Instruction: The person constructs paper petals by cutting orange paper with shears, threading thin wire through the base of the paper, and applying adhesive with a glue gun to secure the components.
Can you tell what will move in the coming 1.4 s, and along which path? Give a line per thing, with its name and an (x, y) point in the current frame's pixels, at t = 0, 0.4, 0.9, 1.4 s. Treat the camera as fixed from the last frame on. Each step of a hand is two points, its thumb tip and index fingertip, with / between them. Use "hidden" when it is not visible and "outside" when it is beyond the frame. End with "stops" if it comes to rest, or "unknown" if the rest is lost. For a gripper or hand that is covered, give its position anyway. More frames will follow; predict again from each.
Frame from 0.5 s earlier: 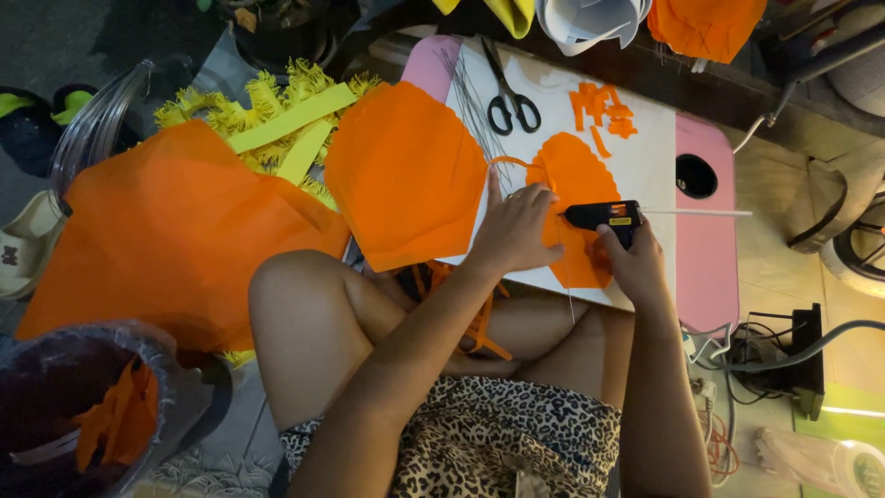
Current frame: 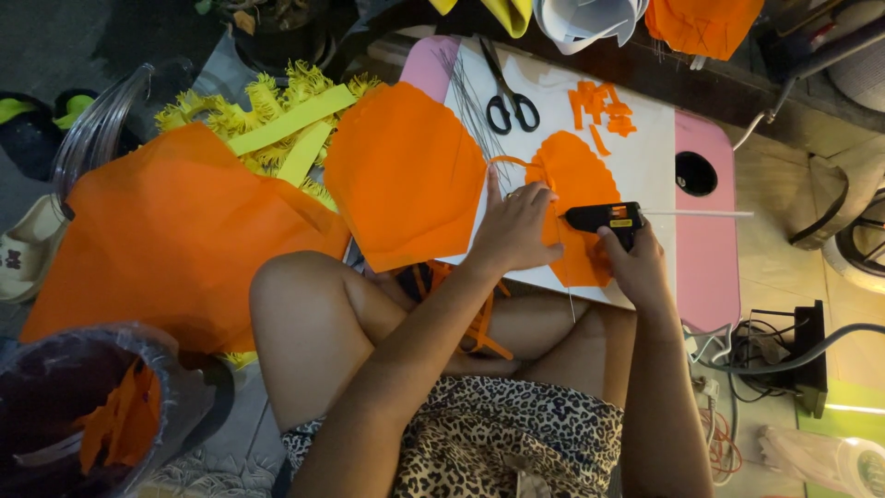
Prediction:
right hand: (600, 229)/(627, 218) (597, 231)/(627, 222) (602, 237)/(623, 229) (600, 243)/(619, 236)

